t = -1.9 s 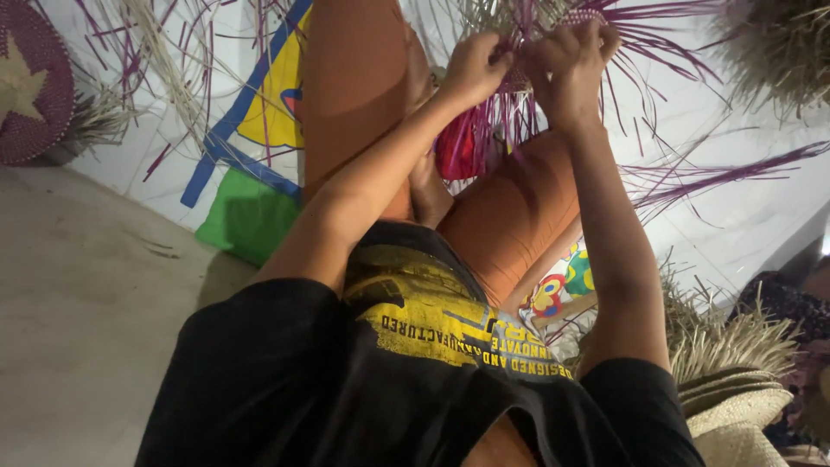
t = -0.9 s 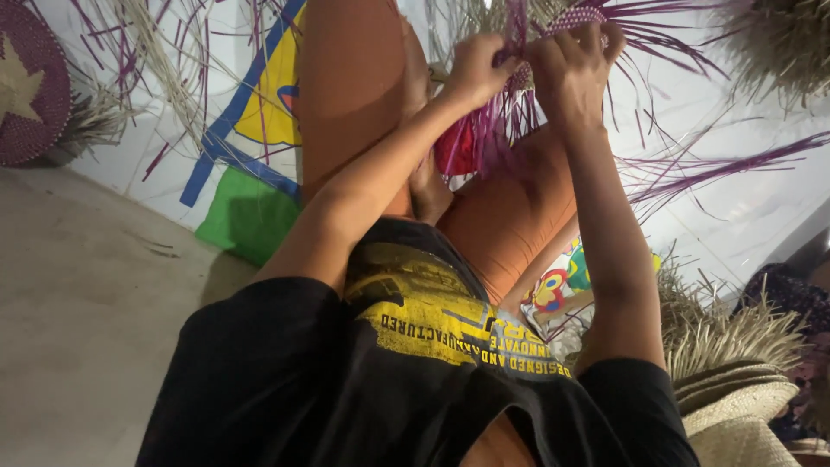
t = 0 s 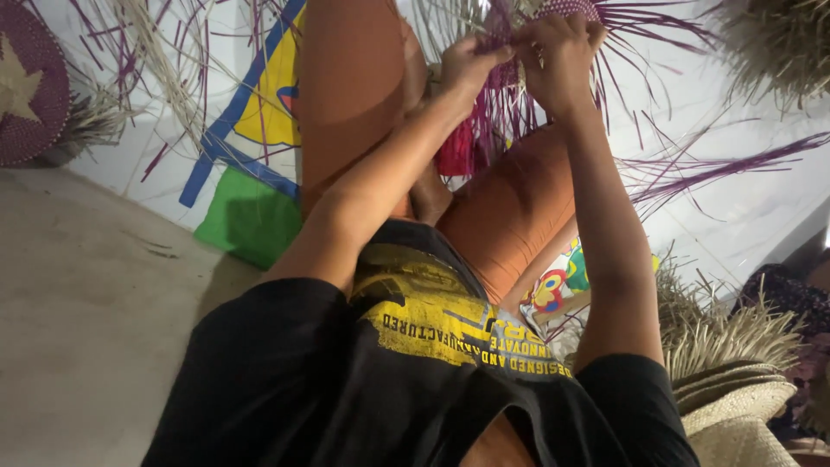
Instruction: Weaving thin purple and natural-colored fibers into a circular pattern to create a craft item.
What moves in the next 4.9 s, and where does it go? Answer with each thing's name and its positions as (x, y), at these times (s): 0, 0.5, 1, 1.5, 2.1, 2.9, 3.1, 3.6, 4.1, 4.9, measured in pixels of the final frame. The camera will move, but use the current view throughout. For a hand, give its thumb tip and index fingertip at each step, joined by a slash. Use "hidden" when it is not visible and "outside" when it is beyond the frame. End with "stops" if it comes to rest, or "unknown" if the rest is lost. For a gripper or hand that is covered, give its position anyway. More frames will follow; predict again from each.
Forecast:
left hand: (515, 58)/(501, 57) (515, 44)/(503, 51) (484, 57)/(478, 48) (485, 53)/(484, 50) (494, 49)/(495, 45) (502, 44)/(504, 43) (502, 47)/(503, 43) (510, 43)/(512, 42) (510, 50)/(506, 51) (508, 49)/(496, 51)
right hand: (514, 53)/(514, 48) (517, 52)/(506, 44) (525, 42)/(531, 46) (547, 52)/(540, 52) (502, 37)/(505, 30) (511, 40)/(515, 31) (513, 36)/(525, 33) (513, 40)/(526, 24) (514, 34)/(531, 23) (516, 43)/(515, 51)

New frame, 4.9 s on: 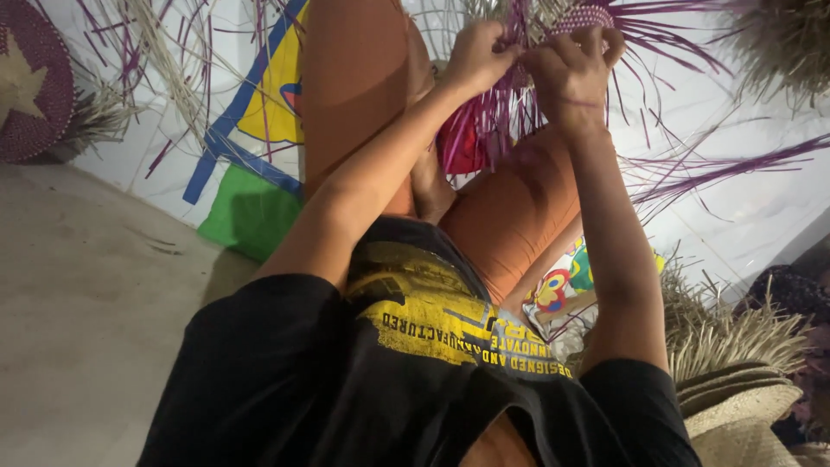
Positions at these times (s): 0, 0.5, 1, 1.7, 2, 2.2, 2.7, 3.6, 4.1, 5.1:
left hand: (517, 53)/(505, 55) (517, 54)/(509, 56) (519, 52)/(512, 47) (522, 51)/(519, 47) (517, 54)/(517, 46) (519, 53)/(517, 47) (515, 50)/(511, 46) (520, 55)/(516, 54) (525, 54)/(515, 36) (526, 53)/(517, 32)
right hand: (525, 48)/(525, 55) (530, 53)/(528, 58) (531, 46)/(541, 38) (524, 48)/(535, 37) (531, 49)/(535, 33) (534, 48)/(541, 35) (533, 45)/(532, 36) (528, 39)/(535, 34) (550, 58)/(540, 58) (540, 48)/(537, 41)

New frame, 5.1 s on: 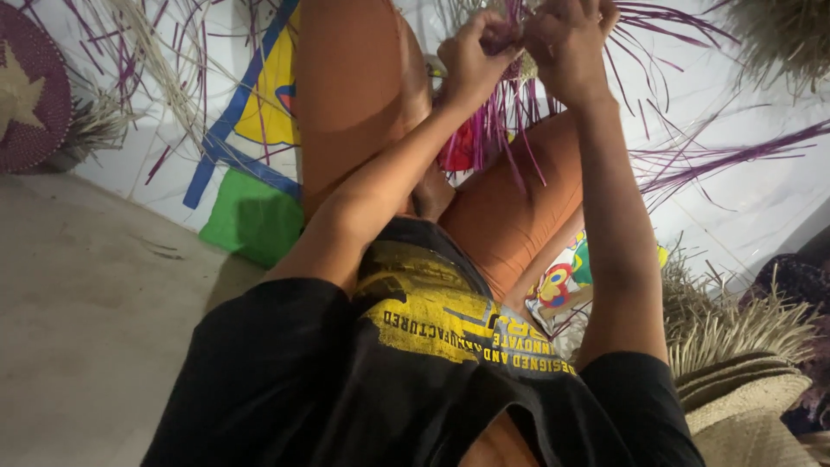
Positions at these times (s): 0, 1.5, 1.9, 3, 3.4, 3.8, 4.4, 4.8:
left hand: (517, 47)/(507, 26) (498, 57)/(496, 40) (489, 44)/(487, 39) (494, 52)/(495, 43) (497, 50)/(491, 55) (496, 55)/(495, 44) (502, 58)/(505, 53) (502, 52)/(504, 48)
right hand: (531, 41)/(527, 34) (519, 54)/(508, 71) (520, 58)/(515, 64) (503, 43)/(518, 39) (508, 40)/(517, 33) (507, 50)/(515, 35) (517, 34)/(522, 30) (523, 43)/(522, 48)

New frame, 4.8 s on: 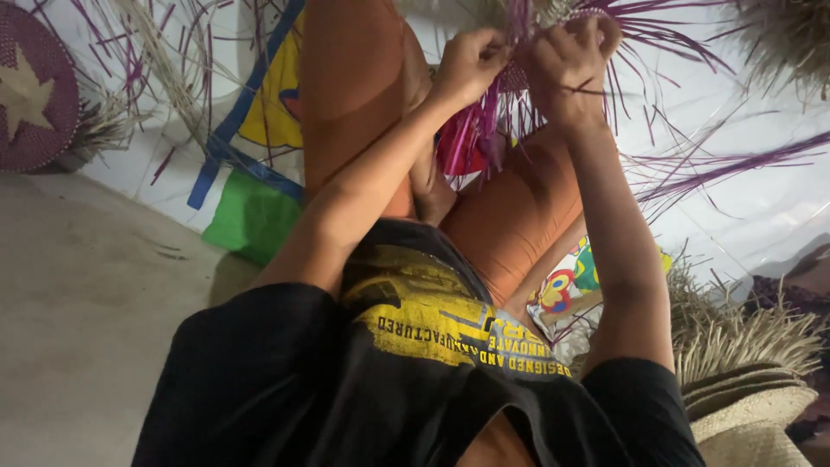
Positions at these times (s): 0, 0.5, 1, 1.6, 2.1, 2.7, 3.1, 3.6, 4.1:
unfinished purple and natural straw weaving: (539, 36) (545, 33) (543, 34) (540, 32) (540, 31) (539, 33) (541, 31) (552, 38) (558, 40)
left hand: (507, 56)/(509, 51) (511, 56)/(508, 53) (509, 56)/(508, 49) (512, 55)/(500, 59) (511, 53)/(512, 48) (515, 50)/(508, 50) (512, 50)/(513, 45) (525, 34)/(519, 42) (524, 68)/(524, 60)
right hand: (529, 47)/(527, 52) (514, 61)/(517, 60) (520, 52)/(521, 59) (527, 45)/(529, 54) (523, 53)/(525, 63) (533, 46)/(536, 29) (524, 50)/(530, 44) (466, 156)/(464, 128) (557, 66)/(556, 52)

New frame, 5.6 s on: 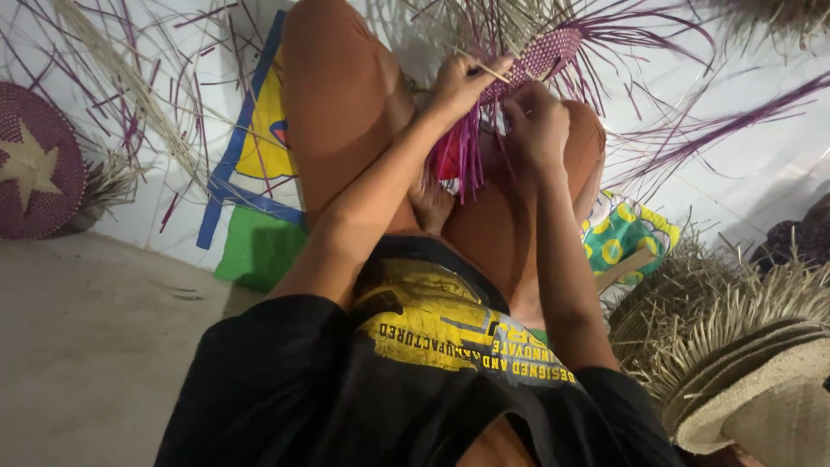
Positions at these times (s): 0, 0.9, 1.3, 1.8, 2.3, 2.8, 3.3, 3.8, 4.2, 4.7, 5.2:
unfinished purple and natural straw weaving: (532, 62) (534, 57) (531, 58) (527, 55) (529, 57) (526, 58) (524, 55) (525, 41) (517, 42) stops
left hand: (507, 63)/(500, 74) (486, 74)/(467, 69) (503, 73)/(463, 73) (492, 73)/(488, 69) (489, 82)/(476, 72) (474, 78)/(475, 76) (480, 71)/(478, 77) (485, 57)/(482, 61) (482, 60)/(483, 60) (485, 63)/(481, 70) (484, 63)/(481, 71)
right hand: (501, 111)/(509, 105) (507, 96)/(504, 91) (504, 95)/(502, 95) (499, 90)/(498, 93) (508, 91)/(508, 95) (512, 96)/(511, 95) (515, 92)/(512, 92) (497, 71)/(500, 53) (491, 66)/(502, 58) (492, 65)/(487, 67) (492, 58)/(499, 50)

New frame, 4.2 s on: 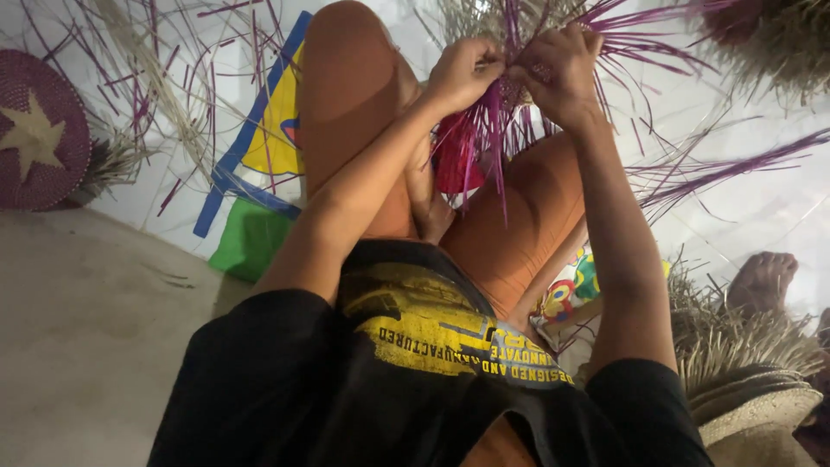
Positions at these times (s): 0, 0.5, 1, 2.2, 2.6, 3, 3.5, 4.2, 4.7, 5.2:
left hand: (499, 69)/(499, 69) (501, 72)/(496, 79) (500, 72)/(496, 80) (510, 81)/(510, 75) (507, 81)/(508, 79) (510, 74)/(505, 77) (509, 81)/(504, 84) (511, 79)/(508, 79) (509, 74)/(506, 73) (509, 82)/(501, 89)
right hand: (507, 76)/(519, 68) (510, 74)/(505, 75) (509, 67)/(516, 60) (513, 58)/(517, 52) (523, 64)/(521, 71) (505, 77)/(510, 78) (515, 70)/(525, 57) (517, 62)/(526, 64) (515, 86)/(516, 79) (529, 77)/(524, 75)

